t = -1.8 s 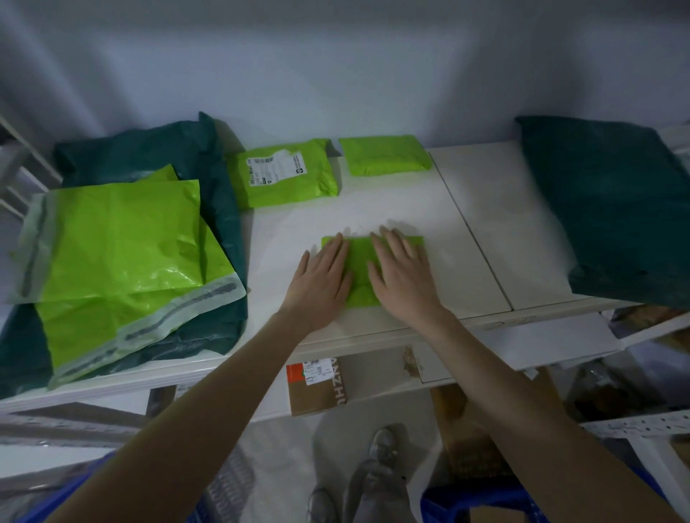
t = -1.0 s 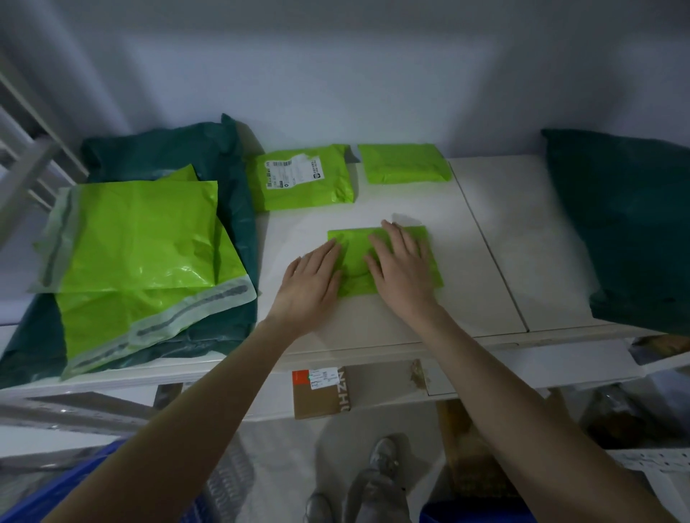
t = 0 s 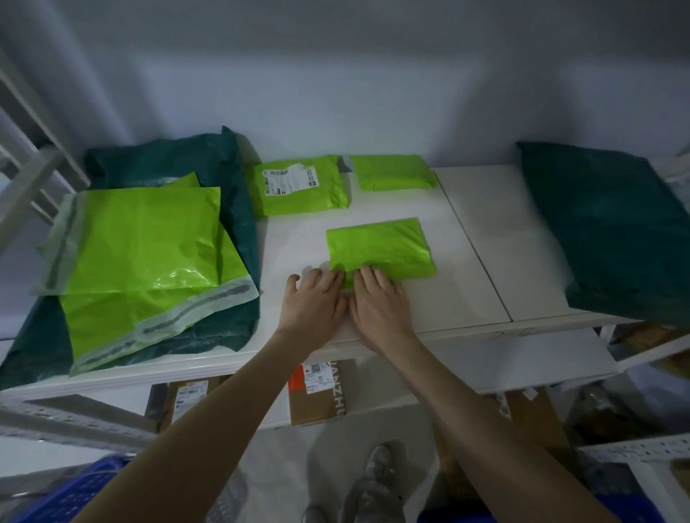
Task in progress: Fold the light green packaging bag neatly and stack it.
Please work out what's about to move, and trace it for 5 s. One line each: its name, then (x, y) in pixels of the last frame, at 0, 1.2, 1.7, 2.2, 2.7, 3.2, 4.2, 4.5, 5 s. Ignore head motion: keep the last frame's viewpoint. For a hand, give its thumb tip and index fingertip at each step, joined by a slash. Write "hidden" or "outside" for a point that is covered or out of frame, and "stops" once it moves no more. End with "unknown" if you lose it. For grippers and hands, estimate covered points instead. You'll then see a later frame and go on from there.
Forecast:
small folded light green mailer bag: (379, 251) (388, 237) (388, 241) (401, 203) (418, 141) (410, 145) (412, 138) stops
left hand: (347, 290)/(341, 270) (349, 273)/(345, 256) (347, 260)/(336, 247) (348, 224)/(353, 220) (366, 180)/(366, 165) (391, 189)/(371, 174) (301, 225)/(307, 200) (301, 220)/(307, 195) (308, 225)/(309, 191)
right hand: (352, 295)/(359, 285) (412, 278)/(421, 269) (425, 265)/(440, 250) (440, 229)/(438, 219) (431, 183)/(432, 171) (422, 189)/(418, 166) (354, 231)/(348, 204) (336, 221)/(333, 193) (341, 210)/(336, 208)

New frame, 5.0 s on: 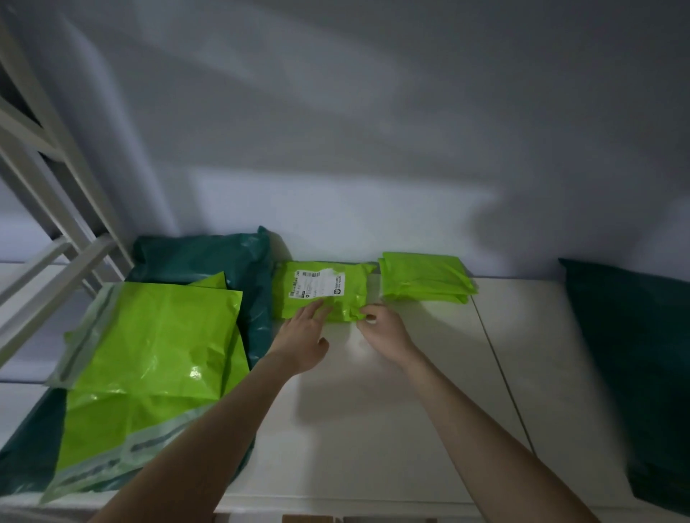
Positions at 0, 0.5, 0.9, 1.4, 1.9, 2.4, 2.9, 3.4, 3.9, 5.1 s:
light green mailer bag with white labels: (322, 290) (341, 336) (359, 346) (366, 363) (372, 390) (370, 391) (386, 347) (413, 287) (394, 335) (373, 352)
left hand: (323, 337)/(330, 299) (338, 354)/(348, 324) (360, 383)/(373, 345) (368, 347)/(367, 318) (376, 363)/(348, 350) (371, 356)/(362, 341) (407, 330)/(413, 303) (374, 300)/(378, 299) (351, 330)/(354, 352) (326, 347)/(323, 322)
right hand: (360, 324)/(356, 318) (392, 378)/(392, 380) (380, 362)/(389, 364) (394, 369)/(416, 344) (410, 359)/(447, 334) (415, 382)/(452, 360) (401, 342)/(403, 322) (428, 318)/(432, 299) (421, 341)/(423, 357) (395, 358)/(406, 333)

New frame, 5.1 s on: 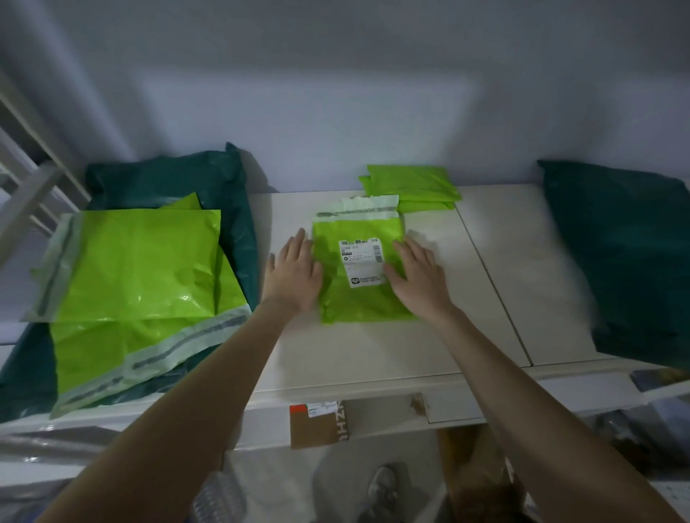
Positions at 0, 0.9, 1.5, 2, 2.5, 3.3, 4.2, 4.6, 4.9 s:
light green mailer bag with white labels: (362, 262) (378, 264) (386, 263) (385, 259) (383, 264) (376, 283) (375, 281) (376, 274) (375, 274)
left hand: (316, 259)/(310, 236) (318, 285)/(321, 282) (314, 295)/(314, 277) (315, 296)/(313, 287) (364, 291)/(358, 260) (364, 251)/(355, 223) (345, 255)/(330, 251) (348, 255)/(344, 253) (342, 251)/(338, 253)
right hand: (385, 262)/(394, 240) (429, 306)/(425, 282) (351, 294)/(345, 274) (336, 297)/(330, 265) (383, 288)/(396, 261) (384, 253)/(394, 227) (418, 268)/(430, 255) (406, 265)/(411, 266) (410, 262)/(418, 258)

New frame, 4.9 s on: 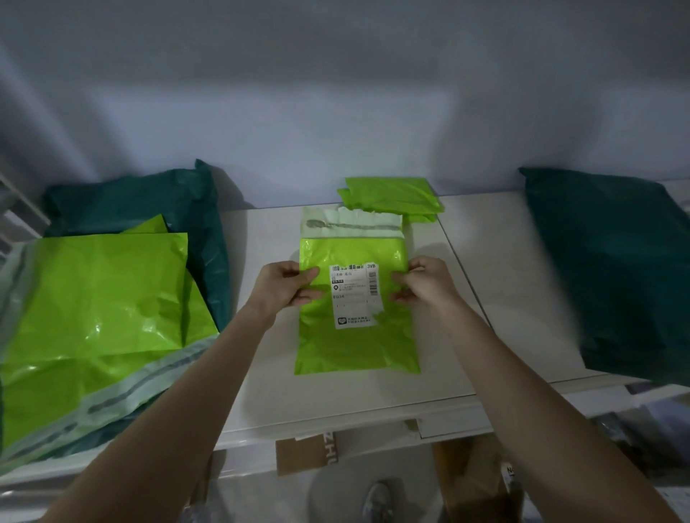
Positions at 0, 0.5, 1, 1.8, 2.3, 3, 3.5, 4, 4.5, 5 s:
light green mailer bag with white labels: (355, 293) (357, 308) (359, 319) (356, 323) (355, 323) (355, 323) (354, 323) (355, 324) (353, 321) (352, 319)
left hand: (319, 271)/(314, 273) (286, 251)/(318, 280) (325, 310)/(330, 283) (307, 300)/(304, 315) (308, 302)/(297, 315) (311, 311)/(294, 309) (309, 315)/(313, 286) (341, 303)/(340, 279) (348, 321)/(345, 293) (349, 317)/(351, 292)
right hand: (391, 279)/(400, 275) (415, 262)/(395, 274) (402, 276)/(409, 288) (391, 307)/(404, 318) (389, 313)/(408, 324) (390, 313)/(416, 314) (399, 334)/(405, 323) (368, 302)/(368, 286) (353, 317)/(354, 296) (355, 316)/(356, 291)

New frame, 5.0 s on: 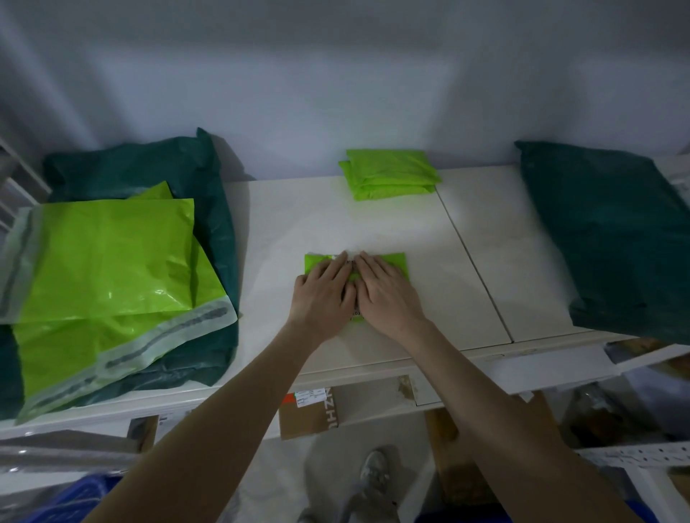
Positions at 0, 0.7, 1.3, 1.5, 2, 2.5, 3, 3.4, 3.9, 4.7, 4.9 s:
light green mailer bag with white labels: (355, 283) (356, 285) (355, 277) (354, 277) (360, 276) (359, 277) (361, 278) (360, 278) (360, 278) (358, 279) (363, 267)
left hand: (353, 279)/(353, 258) (338, 274)/(320, 237) (328, 272)/(312, 241) (324, 301)/(319, 271) (316, 337)/(312, 307) (328, 331)/(323, 288) (343, 326)/(333, 286) (346, 328)/(333, 287) (347, 331)/(323, 286) (328, 284)/(324, 290) (340, 266)/(331, 264)
right hand: (358, 278)/(358, 257) (366, 270)/(384, 238) (377, 272)/(388, 245) (357, 300)/(360, 280) (320, 321)/(327, 302) (328, 315)/(335, 297) (353, 319)/(362, 304) (374, 318)/(388, 292) (389, 324)/(404, 309) (394, 292)/(392, 293) (391, 287)/(392, 287)

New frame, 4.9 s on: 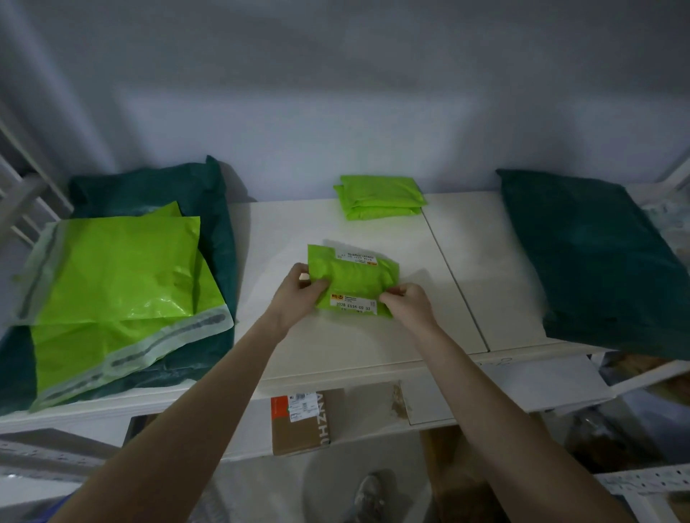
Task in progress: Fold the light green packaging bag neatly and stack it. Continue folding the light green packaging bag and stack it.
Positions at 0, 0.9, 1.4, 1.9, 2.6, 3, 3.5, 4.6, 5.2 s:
light green mailer bag with white labels: (353, 280) (387, 182) (375, 187) (375, 189) (375, 187) (381, 186) stops
large flat light green mailer bag: (112, 270) (112, 270) (112, 270) (112, 270) (112, 270) (112, 270) (112, 270) (128, 268) (208, 261)
left hand: (329, 277)/(321, 275) (387, 186)/(363, 180) (370, 196)/(351, 178) (370, 218)/(372, 184) (355, 214)/(357, 172) (306, 225)/(306, 176) (196, 275)/(180, 224) (150, 305)/(138, 263) (174, 263)/(165, 219)
right hand: (377, 298)/(379, 299) (414, 197)/(422, 183) (403, 202)/(397, 181) (390, 214)/(385, 182) (395, 212)/(391, 172) (349, 221)/(350, 177) (241, 272)/(240, 226) (150, 282)/(172, 279) (251, 271)/(255, 255)

